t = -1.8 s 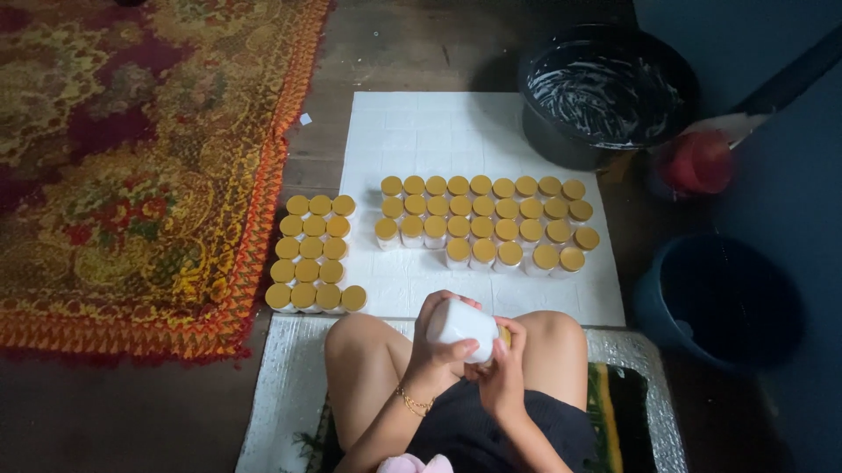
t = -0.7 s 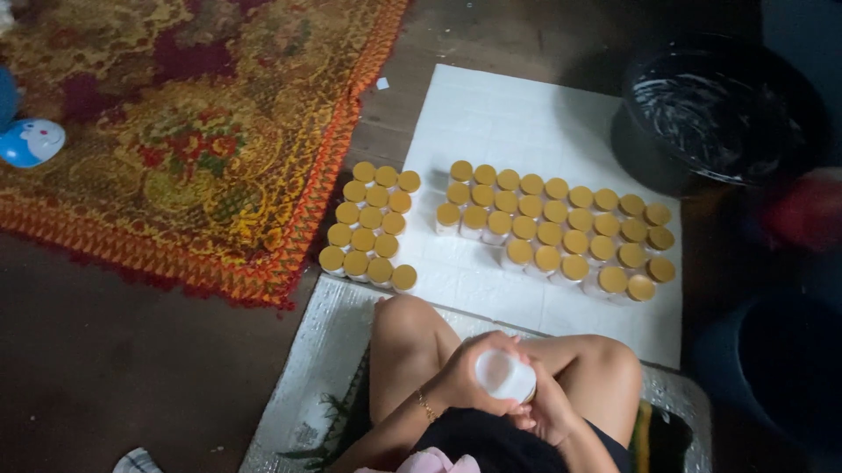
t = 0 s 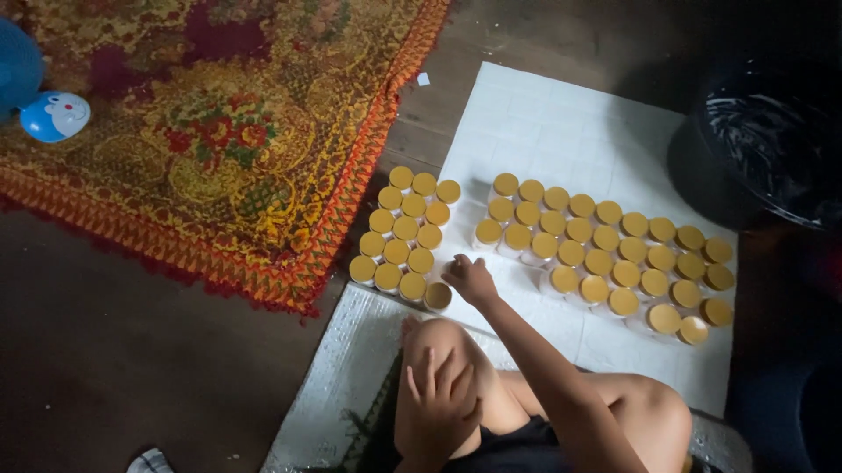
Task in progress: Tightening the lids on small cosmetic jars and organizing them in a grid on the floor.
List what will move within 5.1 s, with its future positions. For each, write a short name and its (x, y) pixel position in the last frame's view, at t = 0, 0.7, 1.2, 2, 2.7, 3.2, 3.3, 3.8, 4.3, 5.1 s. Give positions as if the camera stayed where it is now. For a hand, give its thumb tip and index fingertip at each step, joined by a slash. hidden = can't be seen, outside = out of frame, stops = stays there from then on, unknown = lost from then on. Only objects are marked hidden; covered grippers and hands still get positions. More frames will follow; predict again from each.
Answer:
white cosmetic jar with gold lid: (560, 281) (560, 281) (563, 281) (552, 391) outside outside outside outside (580, 462) (599, 460)
left hand: (480, 401)/(471, 366) (483, 391)/(479, 365) (483, 400)/(480, 373) (529, 409)/(505, 366) outside/(591, 440) outside/(604, 465) outside/(612, 471) (553, 433)/(573, 437) (595, 472)/(569, 434) (609, 463)/(594, 425)
right hand: (445, 278)/(456, 258) (455, 269)/(469, 253) (552, 287)/(552, 268) (563, 404)/(558, 372) outside outside/(631, 465) outside/(624, 463) outside/(614, 469) (624, 466)/(606, 444) outside/(619, 434)

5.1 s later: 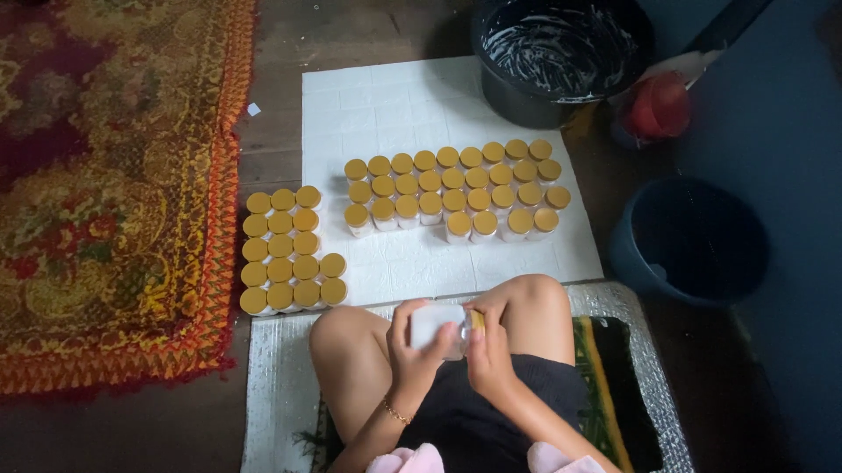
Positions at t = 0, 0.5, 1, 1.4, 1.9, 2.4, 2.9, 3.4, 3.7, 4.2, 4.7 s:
white cosmetic jar with gold lid: (445, 330) (461, 302) (463, 341) (448, 310) (457, 331) (449, 324) (456, 333) (456, 337) (455, 320) (457, 329) (448, 327)
left hand: (449, 328)/(428, 306) (469, 352)/(430, 272) (485, 373)/(469, 337) (426, 349)/(420, 276) (476, 356)/(455, 308) (446, 314)/(440, 293) (479, 369)/(452, 322) (482, 365)/(454, 316) (443, 373)/(435, 285) (474, 366)/(447, 306) (416, 315)/(438, 302)
right hand: (477, 328)/(465, 307) (487, 316)/(481, 273) (498, 316)/(465, 304) (461, 335)/(475, 280) (486, 309)/(464, 297) (463, 353)/(471, 305) (484, 305)/(460, 306) (492, 319)/(468, 303) (489, 310)/(473, 291) (493, 310)/(469, 298) (457, 355)/(466, 305)

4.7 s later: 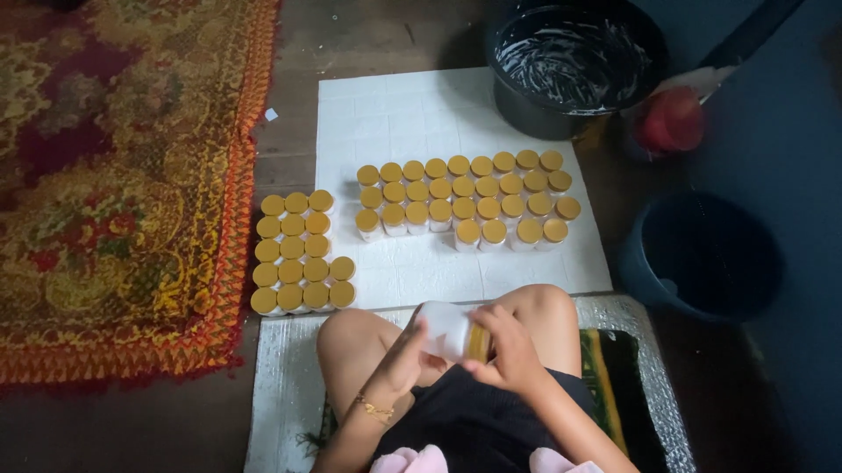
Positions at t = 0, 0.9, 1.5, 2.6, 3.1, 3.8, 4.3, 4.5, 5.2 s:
white cosmetic jar with gold lid: (453, 334) (453, 339) (454, 341) (466, 348) (470, 360) (477, 336) (475, 342) (453, 347) (461, 338)
left hand: (421, 320)/(443, 309) (439, 327)/(443, 305) (472, 374)/(456, 329) (458, 353)/(456, 309) (482, 377)/(453, 349) (477, 341)/(452, 312) (486, 386)/(459, 304) (440, 338)/(449, 316) (451, 352)/(448, 291)
right hand: (461, 362)/(471, 312) (461, 356)/(471, 312) (478, 318)/(453, 323) (497, 360)/(493, 325) (502, 341)/(480, 345) (509, 334)/(498, 314) (512, 332)/(492, 319) (461, 381)/(474, 333) (480, 350)/(485, 315)

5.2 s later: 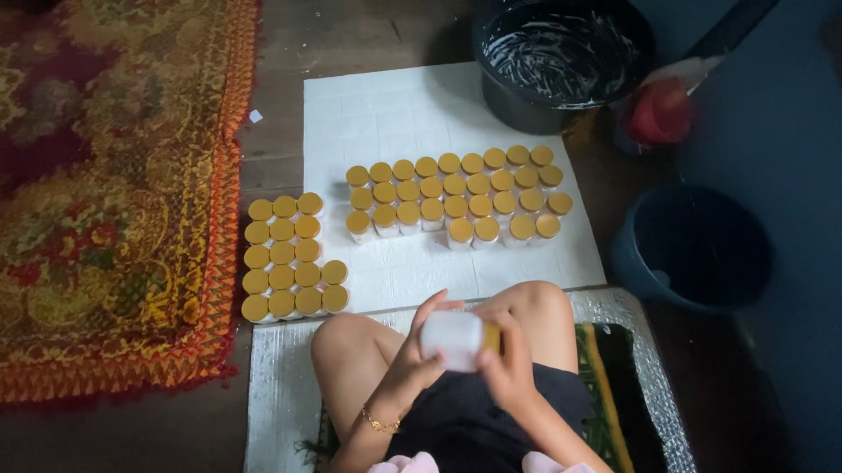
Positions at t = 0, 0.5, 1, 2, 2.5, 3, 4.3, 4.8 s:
white cosmetic jar with gold lid: (459, 342) (458, 347) (455, 346) (369, 240) (318, 244) (315, 245) (327, 254) (327, 254)
white cosmetic jar with gold lid: (359, 227) (359, 227) (359, 227) (359, 227) (359, 227) (359, 227) (424, 269) (430, 333)
left hand: (449, 357)/(444, 294) (466, 353)/(449, 320) (427, 328)/(443, 311) (374, 328)/(346, 310) (371, 325)/(364, 328) (370, 316)/(364, 317) (380, 317)/(375, 323) (422, 330)/(433, 326)
right hand: (478, 353)/(483, 316) (491, 340)/(473, 322) (464, 365)/(476, 322) (402, 229)/(382, 247) (322, 247)/(337, 240) (333, 242)/(344, 243) (424, 281)/(417, 257) (446, 357)/(436, 309)

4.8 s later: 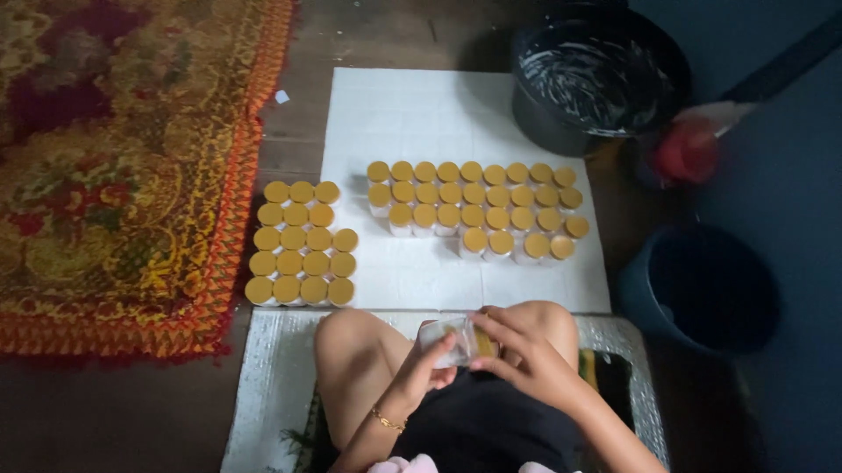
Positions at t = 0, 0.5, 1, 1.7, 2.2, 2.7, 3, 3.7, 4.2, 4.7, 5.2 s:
white cosmetic jar with gold lid: (457, 342) (463, 348) (460, 366) (482, 361) (469, 365) (466, 368) (468, 364) (464, 356) (462, 351) stops
left hand: (450, 337)/(457, 334) (464, 366)/(448, 329) (448, 347)/(465, 365) (490, 383)/(470, 348) (452, 358)/(461, 336) (471, 357)/(457, 348) (485, 368)/(459, 343) (453, 337)/(457, 333) (476, 366)/(462, 330) (469, 350)/(449, 319) (474, 376)/(491, 345)
right hand: (476, 369)/(470, 319) (485, 370)/(483, 365) (482, 402)/(476, 356) (508, 376)/(508, 332) (476, 402)/(490, 338) (497, 371)/(491, 344) (508, 343)/(481, 341) (485, 362)/(484, 331) (487, 324)/(462, 339) (481, 350)/(488, 324) (478, 316)/(459, 330)

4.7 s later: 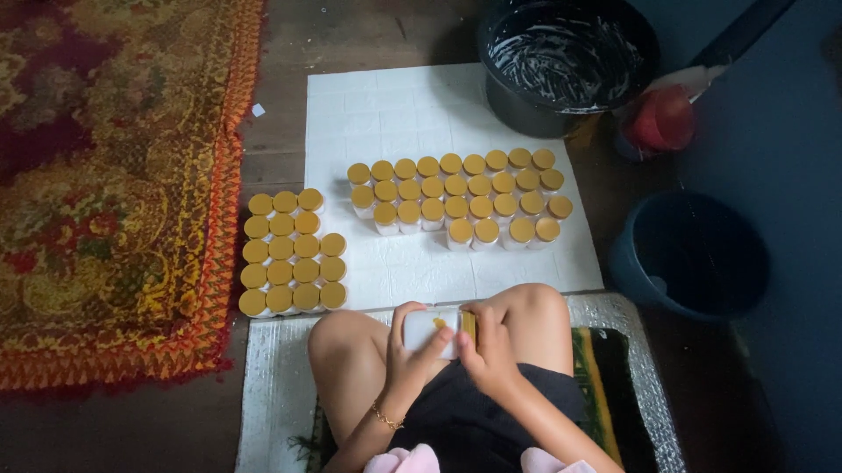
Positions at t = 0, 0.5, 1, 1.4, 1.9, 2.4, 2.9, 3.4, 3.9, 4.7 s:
white cosmetic jar with gold lid: (438, 332) (442, 334) (434, 325) (438, 335) (428, 316) (432, 320) (433, 325) (432, 317) (438, 330) (438, 295)
left hand: (447, 334)/(426, 307) (452, 359)/(461, 326) (429, 326)/(419, 296) (452, 361)/(439, 325) (422, 316)/(413, 289) (436, 356)/(411, 294) (436, 322)/(424, 302) (408, 327)/(412, 281) (440, 358)/(440, 318) (420, 314)/(410, 268)
right hand: (459, 334)/(466, 308) (455, 301)/(438, 317) (444, 349)/(459, 284) (461, 305)/(436, 340) (434, 345)/(454, 304) (474, 309)/(453, 302) (456, 327)/(459, 297) (454, 334)/(459, 290) (467, 303)/(438, 313) (449, 325)/(463, 274)

